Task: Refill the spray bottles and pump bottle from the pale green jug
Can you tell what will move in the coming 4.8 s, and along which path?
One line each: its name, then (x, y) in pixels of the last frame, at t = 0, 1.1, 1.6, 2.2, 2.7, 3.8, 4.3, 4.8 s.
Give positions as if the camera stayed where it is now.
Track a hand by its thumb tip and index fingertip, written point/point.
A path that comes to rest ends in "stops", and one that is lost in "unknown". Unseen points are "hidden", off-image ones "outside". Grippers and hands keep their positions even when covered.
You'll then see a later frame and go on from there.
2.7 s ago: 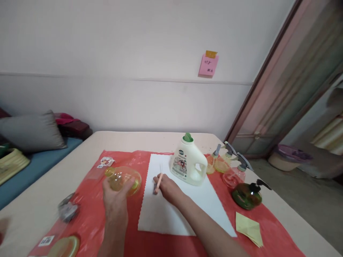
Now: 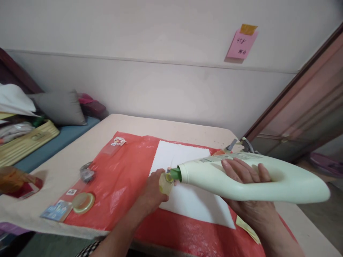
pale green detergent jug: (249, 177) (255, 178) (256, 179) (256, 179) stops
right hand: (220, 181)/(223, 162) (224, 180)/(221, 163) (224, 181)/(221, 163) (225, 181)/(220, 163) (226, 181)/(219, 163) (226, 182)/(219, 164) (228, 182)/(219, 164) (230, 184)/(219, 165)

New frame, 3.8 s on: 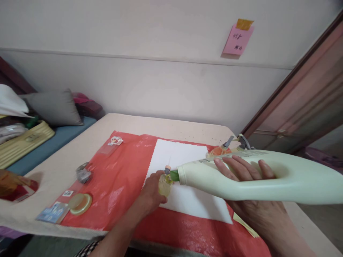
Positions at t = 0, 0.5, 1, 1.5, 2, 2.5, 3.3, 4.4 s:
pale green detergent jug: (255, 176) (255, 176) (256, 177) (262, 177) (263, 178) (268, 177) (273, 178) (212, 152)
translucent yellow spray bottle: (165, 185) (165, 185) (166, 185) (165, 186) (166, 187) (166, 188) (166, 188) (153, 175)
left hand: (164, 200)/(164, 174) (163, 201)/(165, 174) (163, 201)/(164, 174) (164, 202)/(165, 175) (164, 202)/(165, 176) (164, 203)/(165, 176) (165, 202)/(166, 177) (160, 177)/(151, 161)
right hand: (224, 179)/(217, 161) (226, 179)/(216, 161) (227, 181)/(216, 162) (228, 181)/(217, 161) (229, 182)/(215, 161) (233, 182)/(215, 164) (232, 181)/(215, 162) (197, 156)/(207, 142)

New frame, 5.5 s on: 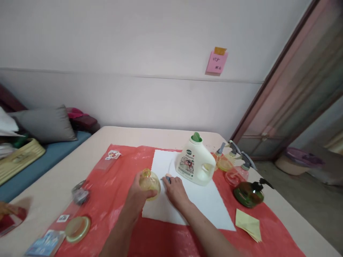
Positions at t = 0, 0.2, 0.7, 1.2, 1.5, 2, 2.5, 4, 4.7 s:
translucent yellow spray bottle: (150, 183) (150, 183) (158, 185) (159, 187) (165, 191) (170, 196) stops
gray and peach spray head with tube: (169, 179) (181, 167) (217, 171) (214, 176) (194, 182) (186, 186) (187, 185) (184, 186) (182, 186)
left hand: (155, 188)/(147, 172) (155, 190)/(148, 173) (161, 196)/(156, 175) (160, 199)/(156, 176) (163, 203)/(162, 178) (167, 209)/(168, 182) (168, 210)/(167, 182) (169, 212)/(170, 184) (168, 208)/(168, 184)
right hand: (170, 187)/(163, 178) (181, 172)/(177, 163) (219, 166)/(211, 163) (215, 173)/(206, 169) (195, 180)/(187, 183) (186, 186)/(183, 193) (187, 186)/(182, 192) (185, 184)/(184, 194) (184, 182)/(184, 194)

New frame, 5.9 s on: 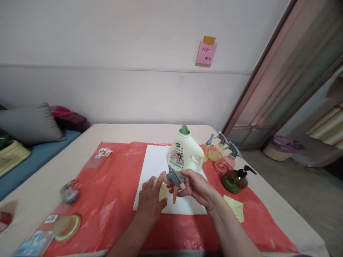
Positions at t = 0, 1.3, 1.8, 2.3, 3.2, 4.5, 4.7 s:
translucent yellow spray bottle: (162, 191) (167, 193) (169, 193) (170, 196) (171, 199) (165, 190) (167, 191)
gray and peach spray head with tube: (174, 178) (173, 173) (177, 173) (173, 171) (170, 169) (171, 165) (176, 168)
left hand: (160, 198)/(164, 174) (168, 199)/(170, 176) (174, 198)/(168, 172) (173, 202)/(166, 173) (176, 204)/(167, 175) (169, 196)/(164, 175) (171, 196)/(166, 176)
right hand: (179, 171)/(172, 181) (165, 177)/(171, 176) (169, 174)/(169, 174) (171, 176)/(168, 173) (174, 175)/(171, 172) (167, 175)/(166, 173) (168, 175)/(171, 175)

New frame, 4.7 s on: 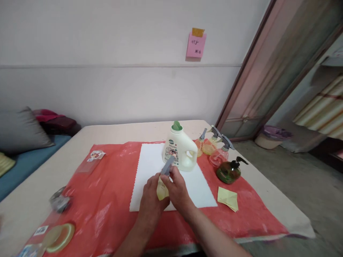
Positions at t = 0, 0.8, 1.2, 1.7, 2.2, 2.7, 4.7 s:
translucent yellow spray bottle: (162, 189) (159, 187) (204, 169) (206, 161) stops
gray and peach spray head with tube: (168, 166) (166, 168) (211, 147) stops
left hand: (166, 195)/(161, 175) (167, 186)/(160, 173) (172, 185)/(156, 169) (166, 186)/(154, 171) (157, 188)/(154, 181) (158, 195)/(158, 189) (162, 205)/(162, 198)
right hand: (161, 174)/(164, 174) (160, 180)/(165, 177) (207, 155)/(208, 149) (215, 149)/(217, 147) (179, 230)/(170, 211) (242, 250)/(234, 249) (176, 225)/(173, 227)

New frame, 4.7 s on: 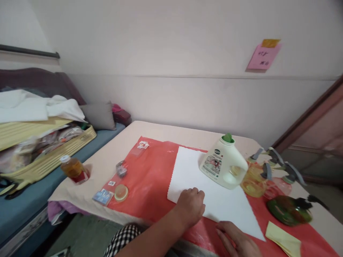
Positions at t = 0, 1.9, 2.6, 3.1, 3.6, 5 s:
pale green detergent jug: (223, 163) (199, 176) (182, 168) stops
translucent yellow spray bottle: (255, 184) (255, 184) (255, 184) (255, 184) (256, 184) (274, 186)
gray and peach spray head with tube: (266, 171) (266, 171) (266, 171) (268, 170) (268, 176) (283, 170)
left hand: (202, 205)/(201, 200) (194, 176)/(190, 172) (174, 167)/(170, 159) unknown
right hand: (219, 228)/(214, 230) (223, 190)/(216, 185) (265, 179)/(260, 179) (260, 176)/(268, 172) (261, 177)/(262, 176) (246, 193)/(250, 167)

